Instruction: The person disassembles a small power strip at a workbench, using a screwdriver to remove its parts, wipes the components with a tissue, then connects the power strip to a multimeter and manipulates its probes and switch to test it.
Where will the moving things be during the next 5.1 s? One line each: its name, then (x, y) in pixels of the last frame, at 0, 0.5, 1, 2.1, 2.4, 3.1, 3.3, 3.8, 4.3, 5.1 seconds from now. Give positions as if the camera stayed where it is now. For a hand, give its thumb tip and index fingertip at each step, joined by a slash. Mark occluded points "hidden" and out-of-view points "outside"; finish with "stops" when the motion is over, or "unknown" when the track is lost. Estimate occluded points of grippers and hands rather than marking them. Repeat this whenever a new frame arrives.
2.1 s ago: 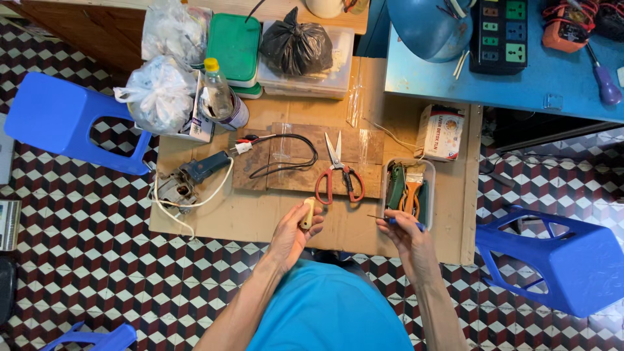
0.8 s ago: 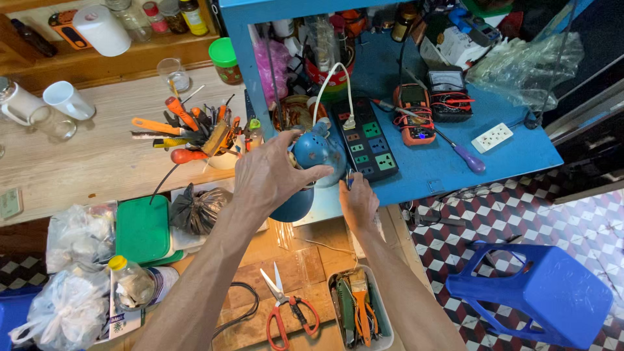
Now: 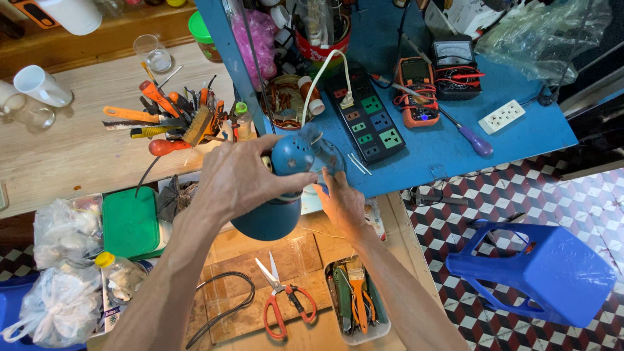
small cream power strip body: hidden hidden hidden (225, 313) (258, 297) (265, 286) (270, 284) (256, 289) (262, 287) (264, 286)
small blue-handled screwdriver: (323, 186) (343, 213) (364, 243) (325, 320) (303, 320) (285, 302) (288, 299) (293, 299) (295, 298) (301, 280)
blue desk lamp: (280, 185) (284, 181) (259, 196) stops
left hand: (313, 184)/(290, 155) (323, 176)/(294, 138) (157, 262)/(180, 262) (218, 310)/(224, 293) (256, 301)/(259, 279) (267, 296)/(267, 273) (271, 299)/(269, 277) (261, 302)/(257, 278) (268, 299)/(261, 274) (266, 297)/(265, 274)
right hand: (311, 186)/(321, 163) (312, 184)/(317, 158) (348, 236)/(349, 238) (316, 307)/(327, 306) (305, 322)/(308, 314) (281, 306)/(285, 296) (286, 303)/(290, 296) (295, 308)/(296, 297) (296, 305)/(298, 297) (304, 270)/(305, 271)

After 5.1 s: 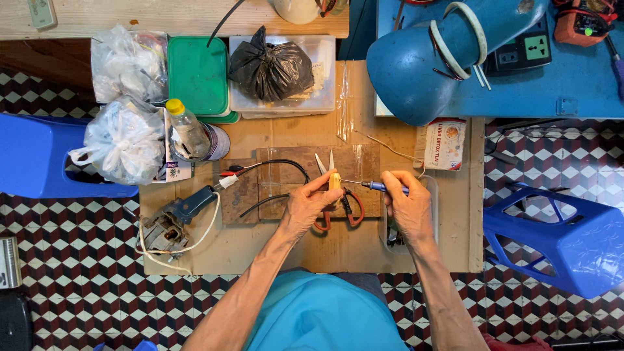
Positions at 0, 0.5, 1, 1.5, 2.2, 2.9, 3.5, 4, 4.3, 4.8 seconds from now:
small cream power strip body: (334, 182) (330, 184) (327, 187) (331, 187) (330, 178) (333, 180) (339, 178) (346, 179) stops
small blue-handled screwdriver: (376, 185) (370, 189) (368, 189) (366, 193) (362, 207) (358, 208) (350, 205) (365, 205) (361, 204) (356, 200)
left hand: (338, 193)/(335, 172) (334, 192)/(332, 172) (321, 180)/(331, 174) (324, 180)/(337, 176) (320, 174)/(332, 170) (326, 179)/(335, 170) (332, 177)/(339, 169) (343, 186)/(340, 170) stops
right hand: (384, 176)/(381, 179) (381, 188)/(376, 182) (370, 190)/(376, 170) (367, 195)/(369, 185) (359, 209)/(357, 202) (360, 204)/(353, 207) (352, 210)/(354, 203) (359, 204)/(368, 200) (357, 203)/(361, 202) (350, 200)/(358, 202)

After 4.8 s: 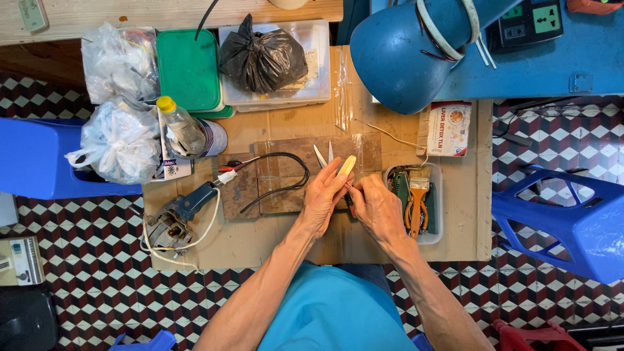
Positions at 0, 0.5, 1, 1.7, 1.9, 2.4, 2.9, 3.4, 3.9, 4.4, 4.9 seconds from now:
small cream power strip body: (346, 168) (346, 168) (342, 171) (346, 174) (344, 178) (322, 173) (315, 172) (317, 173) (319, 176) (327, 178) (330, 181)
small blue-handled screwdriver: (357, 190) (354, 186) (360, 198) (369, 216) (378, 221) (374, 229) (362, 202) (358, 200) (356, 196) (363, 191) (361, 193)
left hand: (343, 175)/(339, 159) (341, 175)/(339, 162) (336, 173)/(341, 161) (339, 184)/(342, 167) (340, 192)/(345, 173) (313, 172)/(326, 172) (303, 170)/(318, 170) (305, 173)/(319, 173) (309, 174)/(322, 173) (316, 176)/(328, 175) (319, 178)/(331, 179)
right hand: (351, 190)/(359, 191) (351, 189)/(355, 186) (350, 186)/(351, 184) (348, 176)/(349, 175) (347, 182)/(347, 180) (361, 211)/(356, 211) (355, 204)/(356, 193) (353, 206)/(352, 194) (355, 204)/(354, 190) (358, 191)/(363, 175) (370, 179)/(366, 166)

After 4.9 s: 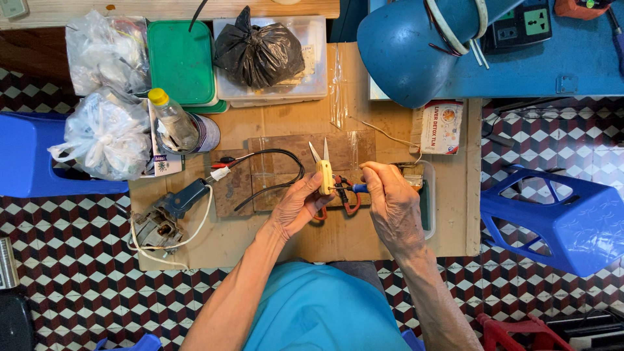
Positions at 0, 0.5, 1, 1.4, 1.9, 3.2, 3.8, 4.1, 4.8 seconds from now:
small cream power strip body: (326, 177) (326, 178) (325, 179) (327, 184) (330, 187) (339, 187) stops
small blue-handled screwdriver: (359, 188) (364, 190) (368, 192) (381, 187) (374, 182) (381, 187) stops
left hand: (315, 174)/(327, 175) (316, 176)/(327, 175) (316, 176)/(329, 175) (317, 181)/(333, 178) (320, 184)/(337, 179) (335, 186)/(344, 181) (328, 188)/(341, 183) stops
right hand: (367, 175)/(363, 162) (371, 188)/(367, 169) (369, 193)/(375, 174) (383, 182)/(389, 172) (376, 178)/(382, 169) (394, 176)/(395, 171) (385, 186)/(390, 174) (382, 189)/(387, 174) (377, 189)/(384, 177)

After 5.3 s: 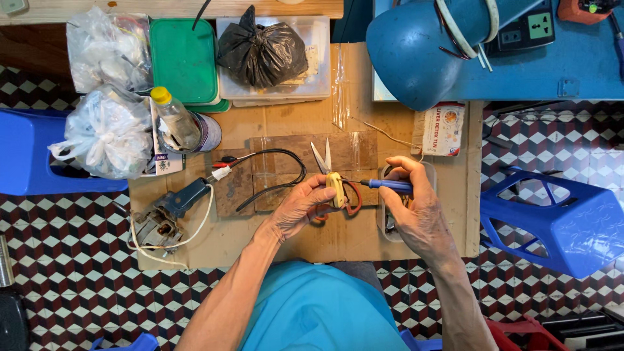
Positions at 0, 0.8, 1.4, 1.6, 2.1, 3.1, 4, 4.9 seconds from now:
small cream power strip body: (336, 190) (335, 184) (332, 180) (339, 184) (344, 178) (331, 173) (318, 165) (292, 150)
cream power strip cover: hidden hidden hidden hidden (351, 178) (351, 178) (341, 165) (326, 119)
small blue-handled screwdriver: (380, 184) (377, 179) (367, 184) (369, 187) (366, 173) (366, 166) (351, 151) (340, 109)
left hand: (331, 189)/(339, 180) (332, 187)/(337, 177) (329, 181)/(336, 175) (337, 186)/(343, 180) (345, 180)/(351, 173) (327, 170)/(341, 168) (308, 159)/(325, 157) (279, 147)/(296, 141)
right hand: (384, 185)/(392, 159) (384, 177)/(390, 154) (369, 193)/(365, 174) (377, 197)/(373, 182) (354, 175)/(352, 174) (358, 172)/(353, 172) (343, 154)/(338, 152) (328, 110)/(328, 110)

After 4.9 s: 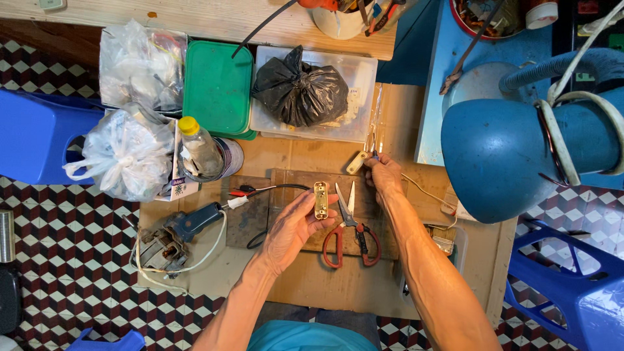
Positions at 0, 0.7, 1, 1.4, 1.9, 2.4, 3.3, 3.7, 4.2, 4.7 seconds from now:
small cream power strip body: (321, 200) (316, 206) (321, 211) (337, 221) (351, 230) (343, 230) (380, 218) (396, 214) (398, 208) (391, 201)
cream power strip cover: (358, 162) (351, 164) (360, 174) (377, 199) (388, 210) (436, 198) hidden hidden hidden hidden
small blue-handled screwdriver: (375, 154) (372, 159) (382, 169) (402, 196) (413, 207) (462, 207) (445, 234) (437, 228) (427, 219) (417, 210)
left hand: (308, 197)/(326, 189) (303, 204)/(320, 194) (307, 210)/(324, 200) (328, 219)/(340, 212) (343, 224)/(354, 216) (333, 226)/(350, 223) (371, 215)/(386, 206) (389, 211)/(405, 202) (388, 200)/(400, 197) (385, 199)/(392, 194)
right hand: (361, 153)/(362, 152) (360, 158)/(361, 159) (368, 171)/(372, 170) (387, 197)/(389, 194) (401, 210)/(401, 206) (450, 204)/(449, 198) (430, 226)/(425, 224) (417, 198)/(407, 202) (419, 195)/(412, 200) (402, 205)/(401, 197)

